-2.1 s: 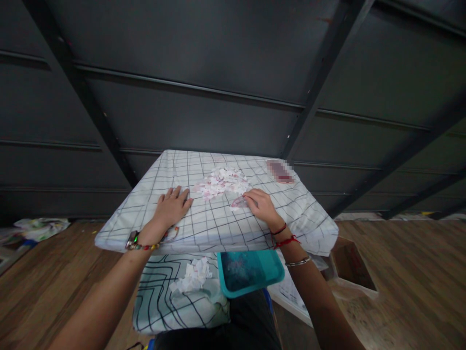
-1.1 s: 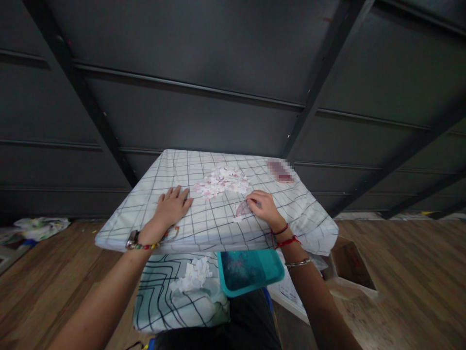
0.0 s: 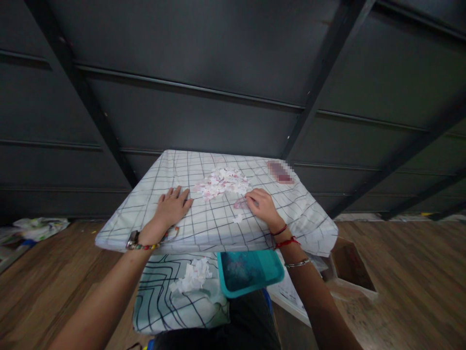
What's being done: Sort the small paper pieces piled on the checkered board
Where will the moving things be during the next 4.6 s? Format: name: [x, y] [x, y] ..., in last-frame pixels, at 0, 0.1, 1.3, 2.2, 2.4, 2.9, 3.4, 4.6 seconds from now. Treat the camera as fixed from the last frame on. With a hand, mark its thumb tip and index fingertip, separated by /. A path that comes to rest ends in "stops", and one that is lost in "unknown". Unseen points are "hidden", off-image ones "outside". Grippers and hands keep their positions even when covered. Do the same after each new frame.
translucent pink plastic scraper: [241, 204] [240, 203] [246, 208] [216, 214] [217, 214] [204, 227] [200, 244] [251, 192]
small white paper scraps: [238, 216] [238, 216] [238, 216] [216, 223] [213, 229] [201, 233] hidden hidden
right hand: [248, 197]/[244, 201] [246, 198]/[243, 201] [254, 208]/[249, 211] [222, 214]/[220, 219] [223, 212]/[220, 215] [211, 227]/[211, 233] [208, 243]/[205, 243] [258, 191]/[253, 191]

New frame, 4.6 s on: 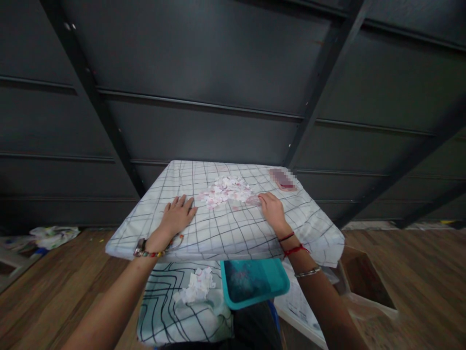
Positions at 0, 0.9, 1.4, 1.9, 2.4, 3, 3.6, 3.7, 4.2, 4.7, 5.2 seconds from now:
translucent pink plastic scraper: [253, 200] [248, 203] [240, 203] [239, 207] [241, 212] [241, 212] [243, 218] [244, 220] [247, 236] [253, 242] [257, 207]
right hand: [260, 198]/[256, 199] [255, 200]/[251, 200] [246, 203]/[243, 203] [246, 204]/[242, 206] [247, 205]/[243, 209] [248, 210]/[244, 213] [248, 210]/[245, 214] [250, 212]/[246, 216] [254, 228]/[251, 234] [259, 238]/[254, 241] [268, 205]/[262, 206]

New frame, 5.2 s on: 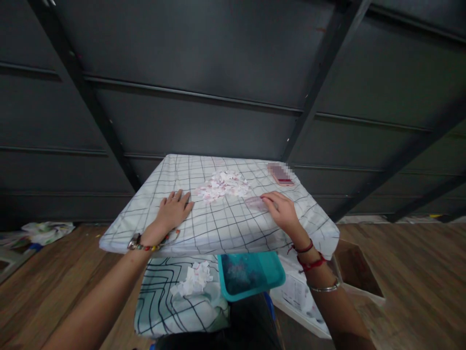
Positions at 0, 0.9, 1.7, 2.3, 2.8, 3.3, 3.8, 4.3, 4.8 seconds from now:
translucent pink plastic scraper: [254, 201] [227, 184] [225, 188] [227, 187] [226, 188] [230, 191] [235, 190] [238, 185] [248, 192]
left hand: [192, 202]/[189, 194] [187, 195]/[186, 193] [185, 184]/[181, 182] [188, 185]/[184, 184] stops
right hand: [265, 199]/[259, 201] [235, 182]/[229, 181] [233, 189]/[227, 189] [238, 187]/[230, 186] [238, 189]/[229, 189] [238, 190]/[231, 191] [243, 188]/[235, 187] [247, 183]/[240, 181] [257, 192]/[249, 190]

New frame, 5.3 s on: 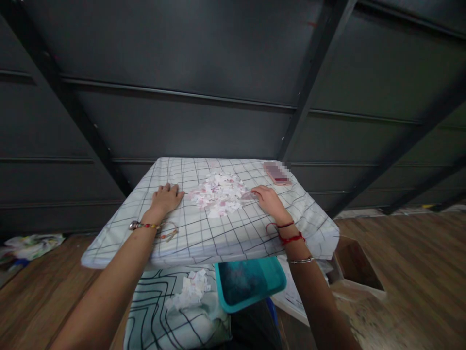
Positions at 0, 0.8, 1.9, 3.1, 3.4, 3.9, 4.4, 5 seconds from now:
translucent pink plastic scraper: [248, 196] [251, 201] [253, 208] [250, 208] [249, 208] [251, 207] [251, 210] [251, 211]
right hand: [259, 194]/[250, 193] [261, 197]/[253, 198] [259, 201]/[254, 204] [256, 201]/[251, 204] [255, 202]/[250, 204] [257, 201]/[251, 203] [258, 204]/[254, 207] [257, 205]/[252, 207]

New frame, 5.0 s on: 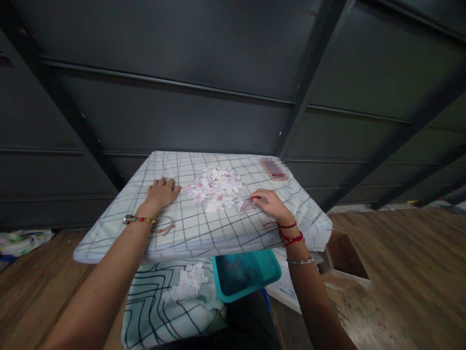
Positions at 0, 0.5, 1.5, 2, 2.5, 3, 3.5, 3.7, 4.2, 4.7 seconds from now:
translucent pink plastic scraper: [248, 205] [243, 207] [247, 212] [245, 213] [246, 214] [249, 228] [248, 210] [245, 196] stops
right hand: [254, 199]/[249, 201] [249, 201]/[244, 204] [254, 207]/[248, 208] [254, 210]/[247, 211] [255, 210]/[249, 212] [256, 224]/[251, 226] [259, 208]/[252, 209] [253, 195]/[247, 195] stops

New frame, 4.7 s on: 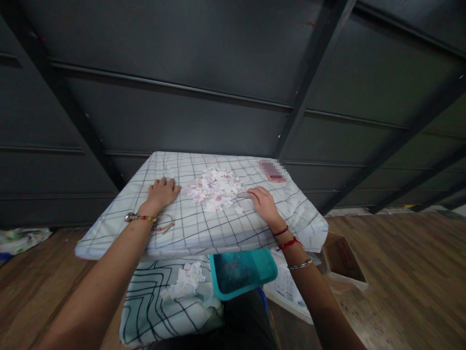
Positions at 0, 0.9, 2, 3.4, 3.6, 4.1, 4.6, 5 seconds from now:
translucent pink plastic scraper: [244, 195] [238, 202] [239, 202] [243, 202] [246, 201] [245, 203] [249, 204] [246, 202]
right hand: [251, 194]/[245, 194] [248, 200]/[239, 201] [249, 199]/[243, 201] [254, 202]/[246, 203] [256, 200]/[248, 201] [255, 201]/[248, 203] [258, 202]/[253, 204] [253, 200]/[248, 201]

